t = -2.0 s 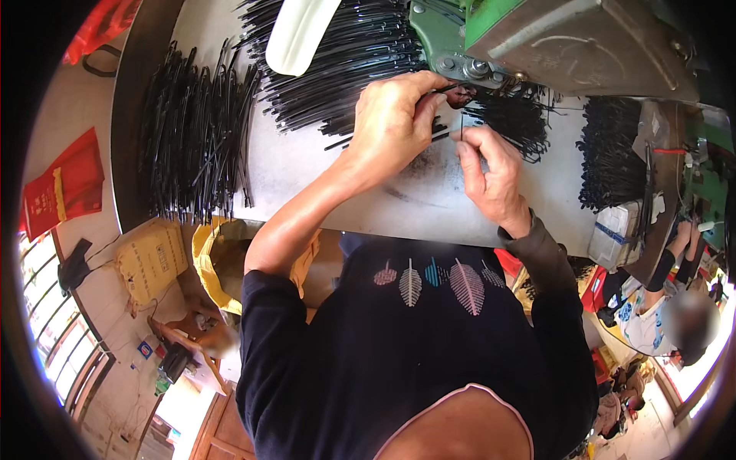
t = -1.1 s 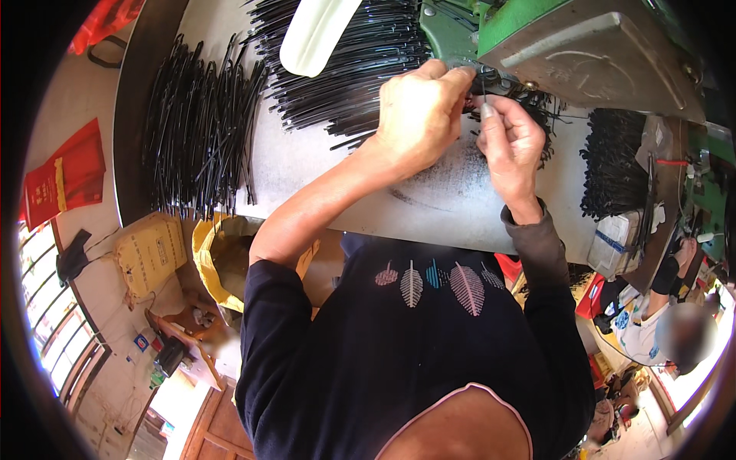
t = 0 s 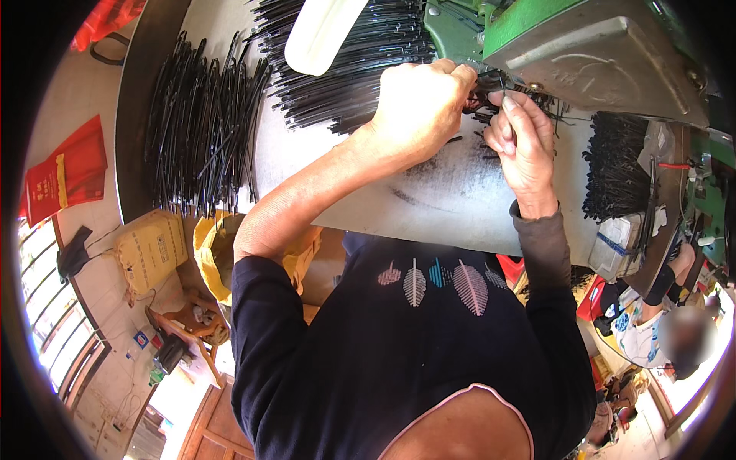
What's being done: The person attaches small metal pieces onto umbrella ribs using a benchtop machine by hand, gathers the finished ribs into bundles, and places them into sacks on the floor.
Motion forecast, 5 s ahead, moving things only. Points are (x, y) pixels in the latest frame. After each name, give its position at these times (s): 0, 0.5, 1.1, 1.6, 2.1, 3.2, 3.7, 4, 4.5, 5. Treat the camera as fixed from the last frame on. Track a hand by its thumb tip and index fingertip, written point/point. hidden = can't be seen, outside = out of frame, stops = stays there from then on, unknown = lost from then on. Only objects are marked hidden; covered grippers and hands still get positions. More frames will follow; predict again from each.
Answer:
short black metal strut: hidden (446, 169) (434, 202) (445, 188) (469, 191) (501, 129) (501, 135) (501, 134) stops
short thin wire link: (504, 91) hidden hidden hidden hidden (489, 98) (493, 100) (494, 100) (500, 100) hidden
pile of assembled black umbrella ribs: (205, 129) (205, 129) (187, 126) (200, 125) stops
left hand: (460, 90)/(465, 82) (308, 107)/(291, 85) (206, 111)/(180, 94) (331, 94)/(323, 74) (379, 52)/(383, 44) (457, 87)/(466, 73) (460, 86)/(467, 74) (462, 87)/(468, 76) (465, 91)/(475, 81) (465, 94)/(475, 80)
right hand: (507, 101)/(492, 98) (475, 148)/(463, 150) (455, 196)/(449, 190) (459, 194)/(461, 183) (469, 190)/(471, 187) (483, 124)/(482, 115) (488, 125)/(486, 116) (488, 124)/(486, 116) (492, 123)/(491, 114) (493, 120)/(491, 115)

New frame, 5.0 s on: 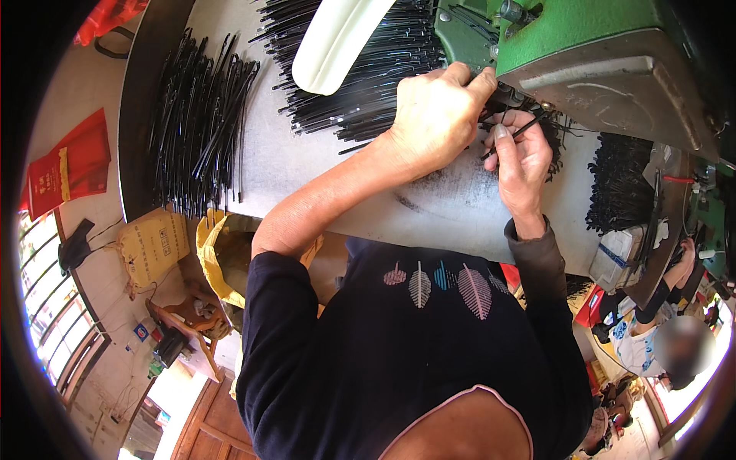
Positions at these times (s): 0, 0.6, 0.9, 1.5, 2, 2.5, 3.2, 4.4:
short black metal strut: (509, 138) (488, 130) (475, 124) (523, 112) (528, 112) (531, 108) (527, 93) hidden
long black umbrella rib: hidden (450, 115) (430, 119) (467, 104) (479, 95) (477, 85) (479, 71) (480, 88)
left hand: (471, 100)/(481, 87) (433, 130)/(431, 142) (415, 124)/(422, 141) (384, 97)/(400, 96) (438, 74)/(460, 81) (450, 67)/(464, 75) (459, 57)/(470, 66) (443, 66)/(449, 75)
right hand: (498, 127)/(496, 122) (494, 121)/(476, 119) (483, 113)/(464, 111) (548, 123)/(531, 105) (551, 123)/(532, 110) (553, 118)/(535, 105) (555, 107)/(539, 97) (599, 172)/(597, 162)

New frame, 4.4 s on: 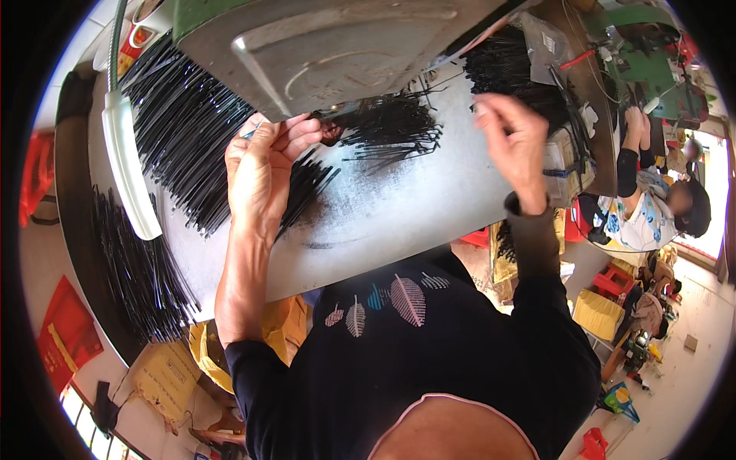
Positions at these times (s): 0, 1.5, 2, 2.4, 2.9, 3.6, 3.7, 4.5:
long black umbrella rib: (313, 116) (309, 202) (312, 206) (315, 204) (312, 198) (321, 189) (321, 189) (269, 206)
long thin black rod: hidden (410, 191) (399, 181) (394, 177) (404, 157) (352, 188) (352, 188) hidden
left hand: (273, 120)/(281, 124) (327, 135)/(330, 135) (326, 135)/(324, 113) (331, 130)/(328, 104) (334, 125)/(329, 103) (340, 111)/(332, 94) (339, 109)/(331, 93) (272, 131)/(265, 125)
right hand: (476, 110)/(470, 102) (347, 124)/(342, 124) (344, 117)/(339, 120) (348, 112)/(342, 117) (352, 101)/(352, 124) (343, 153)/(342, 181) (343, 151)/(342, 179) (353, 188)/(352, 172)

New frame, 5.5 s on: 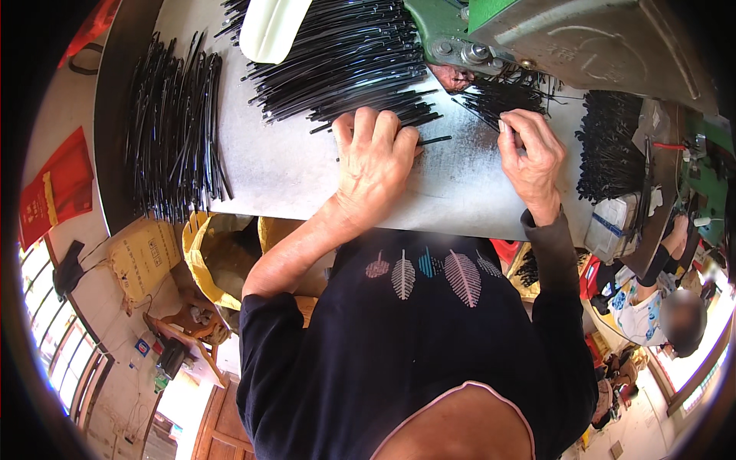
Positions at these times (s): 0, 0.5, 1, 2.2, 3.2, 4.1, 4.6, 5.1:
short black metal strut: (423, 143) (427, 76) (446, 82) (448, 97) (428, 96) (416, 98) (406, 114) (443, 135)
short thin wire link: (481, 116) (456, 101) (467, 102) (460, 113) (448, 111) (443, 121) (486, 143) (524, 166)
short thin wire link: hidden hidden hidden hidden hidden hidden (452, 137) (467, 137)
left hand: (410, 152)/(415, 142) (420, 96)/(425, 82) (447, 89)/(453, 77) (453, 110)/(450, 117) (450, 113)/(443, 124) (441, 119)/(439, 123) (433, 128)/(432, 132) (452, 145)/(452, 133)
right hand: (504, 127)/(506, 117) (475, 117)/(470, 106) (471, 116)/(469, 105) (469, 123)/(466, 111) (461, 123)/(459, 107) (449, 127)/(454, 130) (482, 109)/(478, 120) (551, 156)/(541, 145)

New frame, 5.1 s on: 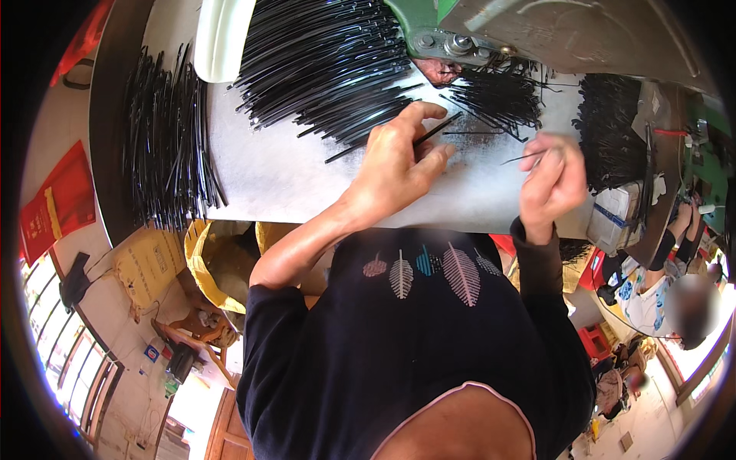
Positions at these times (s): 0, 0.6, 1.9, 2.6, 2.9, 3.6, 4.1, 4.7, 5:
short black metal strut: (435, 130) (434, 59) (449, 51) hidden hidden hidden (478, 96) (484, 103) (486, 102)
short thin wire link: (520, 159) (452, 79) (462, 70) (478, 57) (460, 56) (461, 60) (461, 63) (475, 65) (478, 67)
long black umbrella rib: hidden hidden hidden hidden hidden (436, 46) (442, 44) (458, 44) (464, 45)
left hand: (444, 139)/(444, 127) (423, 66)/(426, 58) (429, 65)/(436, 55) (436, 77)/(443, 45) (440, 84)/(443, 68) (407, 72)/(423, 44) (415, 67)/(427, 47) (425, 67)/(442, 45) (433, 65)/(446, 49)
right hand: (548, 147)/(537, 136) (454, 88)/(445, 89) (458, 84)/(453, 80) (478, 69)/(464, 72) (454, 72)/(436, 88) (453, 154)/(451, 149) (455, 94)/(454, 84) (470, 92)/(463, 87) (473, 91)/(466, 86)

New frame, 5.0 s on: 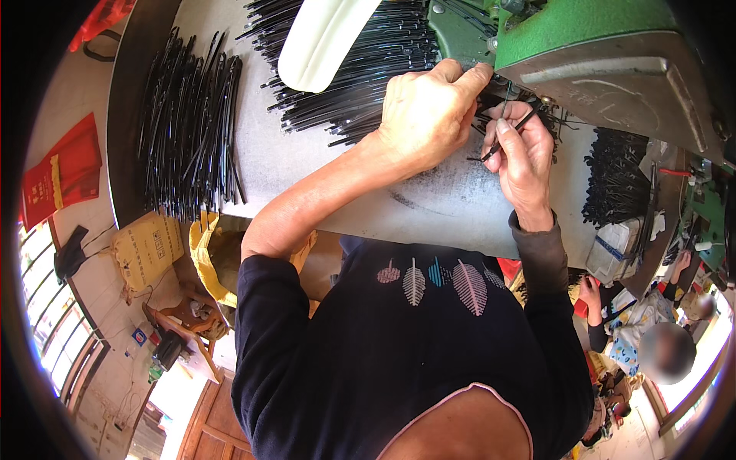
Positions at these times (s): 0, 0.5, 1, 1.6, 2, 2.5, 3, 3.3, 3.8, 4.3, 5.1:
short black metal strut: (508, 135) (505, 132) (510, 122) (475, 109) (500, 107) (524, 88) (519, 114) (515, 130) (476, 196) (427, 185) (414, 195)
long black umbrella rib: (496, 78) (499, 82) (496, 95) (429, 112) (439, 116) (469, 66) (466, 75) (477, 95) (470, 160) (448, 145) (439, 155)
left hand: (464, 94)/(478, 80) (466, 96)/(480, 80) (457, 110)/(471, 74) (414, 121)/(421, 135) (351, 85)/(377, 101) (448, 51)/(464, 64) (441, 50)/(450, 61) (451, 73)/(467, 85) (465, 111)/(472, 121) (476, 104)/(479, 108) (481, 102)/(485, 81)
right hand: (498, 123)/(492, 117) (494, 120)/(488, 114) (494, 116)/(483, 117) (486, 96)/(457, 86) (524, 111)/(502, 98) (557, 102)/(536, 87) (547, 106)/(528, 97) (609, 159)/(611, 150) (601, 147)/(604, 139) (495, 104)/(492, 109) (498, 96)/(488, 101)

